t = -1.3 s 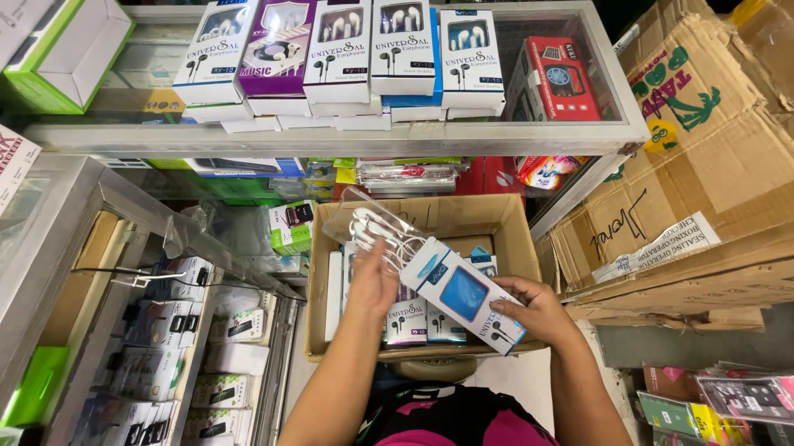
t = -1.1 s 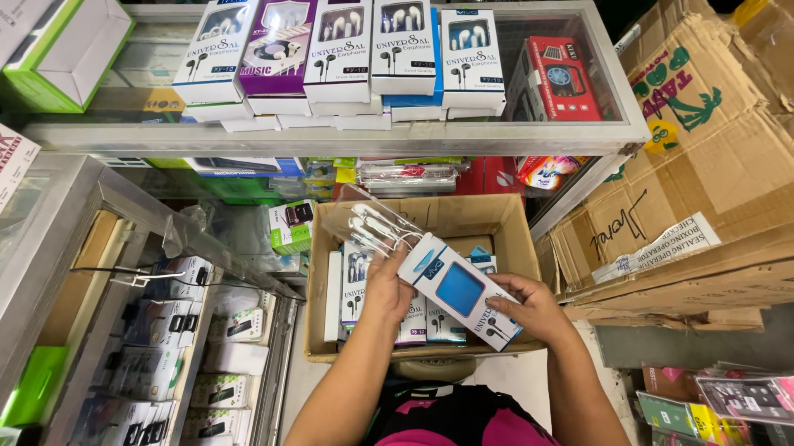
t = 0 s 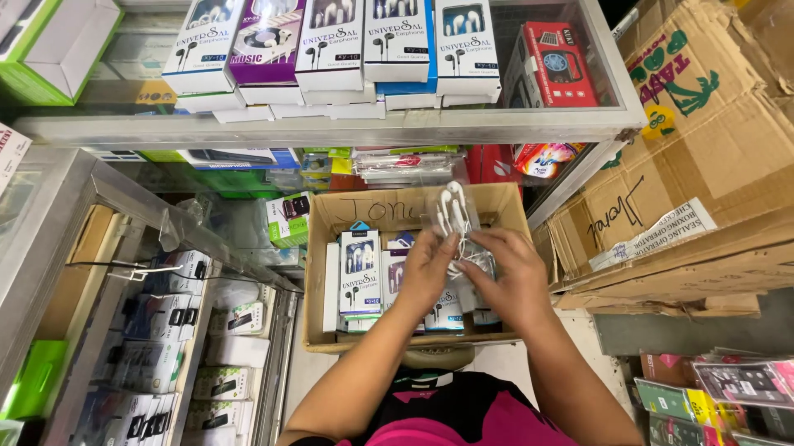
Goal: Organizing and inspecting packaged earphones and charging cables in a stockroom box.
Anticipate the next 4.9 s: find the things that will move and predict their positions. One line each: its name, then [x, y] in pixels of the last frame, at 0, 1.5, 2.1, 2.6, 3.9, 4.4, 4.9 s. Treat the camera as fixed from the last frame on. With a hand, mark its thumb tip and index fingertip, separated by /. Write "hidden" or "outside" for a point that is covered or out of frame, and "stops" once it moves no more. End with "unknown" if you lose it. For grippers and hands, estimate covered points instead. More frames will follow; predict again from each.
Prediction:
white and blue Vivo earphone box: [484, 291] [484, 291] [484, 291] [484, 291] [494, 274] [476, 278] [497, 325]
clear tray with white earphones: [453, 223] [450, 220] [481, 232] [466, 234] [566, 245] [568, 234] [538, 200]
left hand: [455, 241]/[456, 235] [435, 251]/[436, 224] [473, 292]/[436, 224] [454, 273]/[433, 230] [484, 264]/[465, 239] [457, 254]/[443, 220] [470, 302]/[472, 256]
right hand: [463, 263]/[473, 235] [455, 271]/[457, 260] [474, 271]/[478, 238] [473, 292]/[477, 237] [579, 261]/[576, 245] [581, 246]/[574, 239] [551, 221]/[545, 216]

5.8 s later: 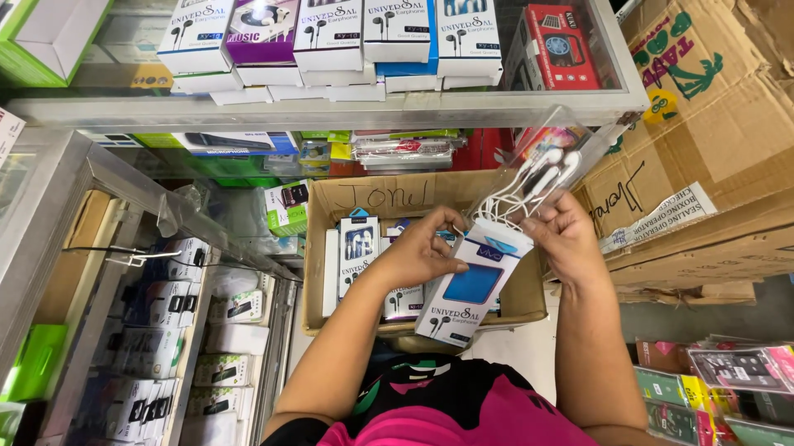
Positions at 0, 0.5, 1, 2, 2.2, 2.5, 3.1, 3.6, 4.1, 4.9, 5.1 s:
white and blue Vivo earphone box: [471, 284] [455, 298] [444, 296] [433, 297] [432, 292] [441, 272] [420, 259] [421, 256] [413, 251] [437, 252] [437, 252]
clear tray with white earphones: [533, 177] [526, 208] [507, 216] [493, 240] [488, 243] [502, 228] [493, 227] [477, 232] [468, 233] hidden hidden
left hand: [465, 269]/[463, 232] [457, 282]/[465, 240] [451, 272]/[461, 254] [441, 277]/[446, 258] [439, 266]/[445, 246] [455, 260]/[451, 225] [456, 278]/[439, 209] [465, 273]/[446, 219] [466, 271]/[435, 240] [463, 263]/[436, 215] [476, 267]/[443, 205]
right hand: [528, 219]/[530, 196] [515, 257]/[515, 222] [515, 246]/[511, 214] [514, 238]/[542, 199] [519, 236]/[528, 208] [521, 228]/[533, 204] [507, 235]/[524, 211] [496, 245]/[510, 222] [493, 250]/[510, 229] [444, 282]/[442, 242] [464, 253]/[463, 238]

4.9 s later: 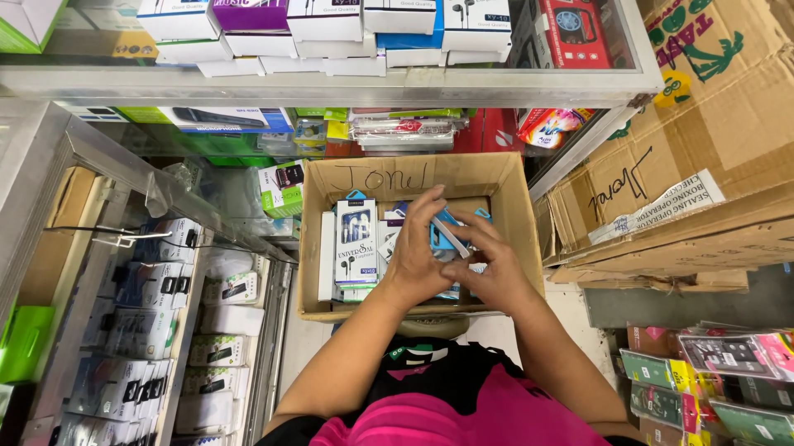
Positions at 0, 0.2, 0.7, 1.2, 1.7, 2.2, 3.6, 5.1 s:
white and blue Vivo earphone box: [440, 242] [439, 242] [452, 247] [435, 255] [450, 244] [454, 250] [447, 260] [462, 258]
left hand: [466, 252]/[440, 203] [479, 257]/[449, 193] [470, 279]/[452, 195] [416, 260]/[446, 189] [436, 223]/[417, 196] [448, 232]/[446, 211] [439, 232]/[436, 211] [472, 239]/[467, 216]
right hand: [446, 272]/[445, 230] [466, 242]/[465, 227] [465, 264]/[464, 233] [447, 272]/[481, 193] [457, 261]/[476, 201] [455, 268]/[475, 212] [460, 272]/[468, 230] [495, 228]/[499, 217]

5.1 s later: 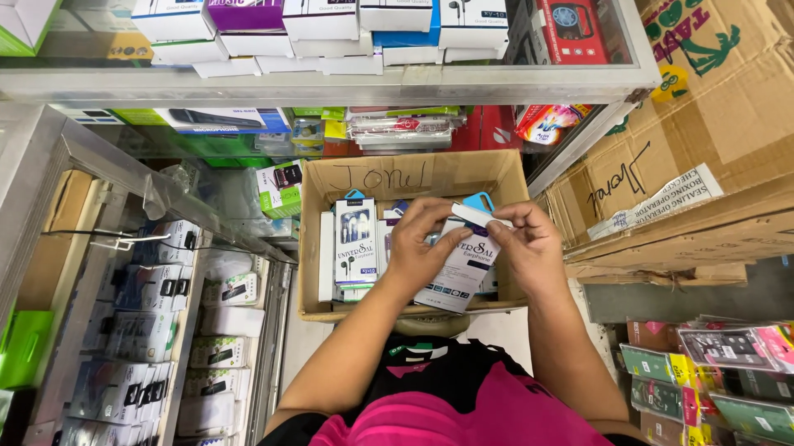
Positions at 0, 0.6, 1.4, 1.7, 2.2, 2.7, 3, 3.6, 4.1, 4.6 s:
white and blue Vivo earphone box: [460, 256] [471, 242] [476, 243] [470, 242] [464, 245] [461, 240] [440, 247] [416, 228] outside outside
clear tray with white earphones: hidden hidden hidden hidden hidden hidden hidden [411, 215] outside hidden
left hand: [471, 238]/[465, 214] [500, 259]/[452, 198] [494, 262]/[460, 198] [488, 261]/[453, 195] [479, 265]/[465, 192] [479, 256]/[459, 194] [452, 229]/[424, 176] [393, 192]/[371, 187] [396, 207]/[390, 192] [406, 217]/[405, 207]
right hand: [494, 226]/[497, 215] [503, 223]/[504, 219] [508, 225]/[509, 221] [498, 227]/[499, 223] [476, 237]/[486, 219] [480, 226]/[488, 220] [494, 230]/[483, 195] [436, 248]/[440, 207] outside outside

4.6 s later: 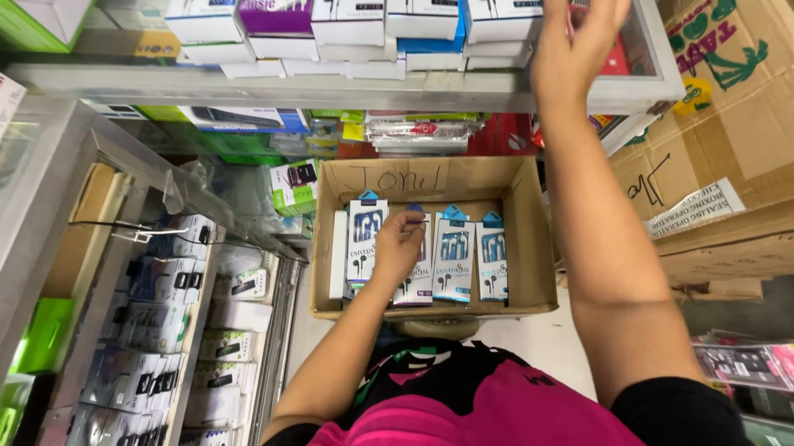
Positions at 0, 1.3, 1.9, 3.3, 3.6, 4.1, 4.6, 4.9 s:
white and blue Vivo earphone box: [506, 12] [516, 40] stops
white and blue Universal earphone box: [453, 258] [466, 255] [473, 234] [489, 241] [497, 245] stops
clear tray with white earphones: [453, 245] [462, 244] [479, 238] hidden hidden hidden hidden hidden
left hand: [421, 227]/[421, 217] [462, 265]/[443, 215] [466, 228]/[453, 204] [465, 252]/[457, 255] [476, 270]/[481, 242] [485, 260]/[479, 237] [479, 264]/[470, 260] [466, 257]/[456, 255]
right hand: outside [463, 224]/[476, 209] [462, 273]/[510, 194] [492, 251]/[524, 197] [483, 250]/[535, 197] [501, 246]/[537, 198] [499, 253]/[526, 202] [502, 261]/[519, 201]

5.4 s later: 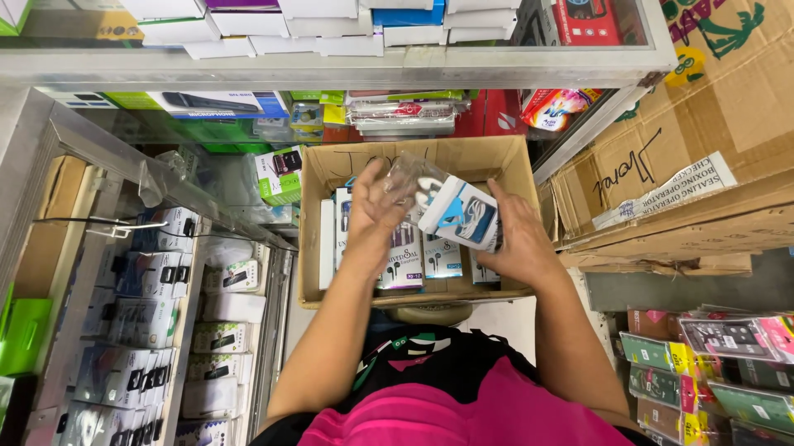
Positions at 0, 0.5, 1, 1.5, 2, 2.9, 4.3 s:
white and blue Universal earphone box: [464, 216] [461, 216] [464, 241] [435, 260] [435, 260] [435, 260] [447, 232]
clear tray with white earphones: [419, 192] [359, 180] [395, 205] [431, 177] [453, 185] [459, 192] [575, 180]
left hand: [405, 202]/[390, 173] [335, 174]/[343, 172] [382, 189]/[392, 186] [433, 211]/[433, 186] [429, 209]/[441, 196] [440, 217]/[445, 194] [479, 197]/[457, 168]
right hand: [480, 254]/[493, 180] [482, 267]/[496, 192] [461, 229]/[462, 185] [456, 223]/[466, 206] [456, 234]/[459, 227] [483, 211]/[495, 177] [556, 201]/[564, 186]

